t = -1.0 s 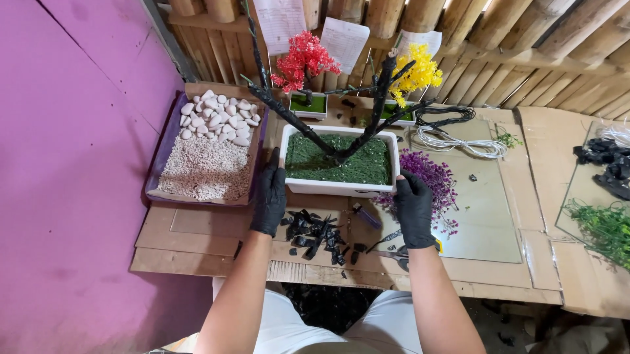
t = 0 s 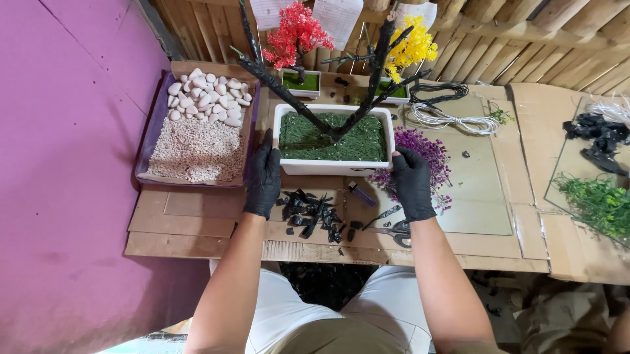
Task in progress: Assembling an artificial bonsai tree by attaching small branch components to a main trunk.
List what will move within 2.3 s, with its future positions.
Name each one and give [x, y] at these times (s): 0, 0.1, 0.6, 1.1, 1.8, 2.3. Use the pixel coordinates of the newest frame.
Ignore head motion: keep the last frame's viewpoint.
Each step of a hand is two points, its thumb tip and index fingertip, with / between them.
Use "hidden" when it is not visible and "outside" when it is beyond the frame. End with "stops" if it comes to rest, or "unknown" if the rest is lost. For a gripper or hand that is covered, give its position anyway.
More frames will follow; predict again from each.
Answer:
small black plastic piece: hidden hidden hidden hidden [307, 225] [339, 226]
left hand: [277, 147]/[270, 127] [277, 147]/[270, 127] [278, 158]/[268, 139] [312, 232]/[302, 226] [310, 230]/[310, 229] [331, 231]/[331, 225]
right hand: [393, 152]/[391, 150] [392, 153]/[391, 150] [393, 153]/[392, 151] [392, 153]/[392, 152] [396, 162]/[400, 154] [337, 236]/[344, 224]

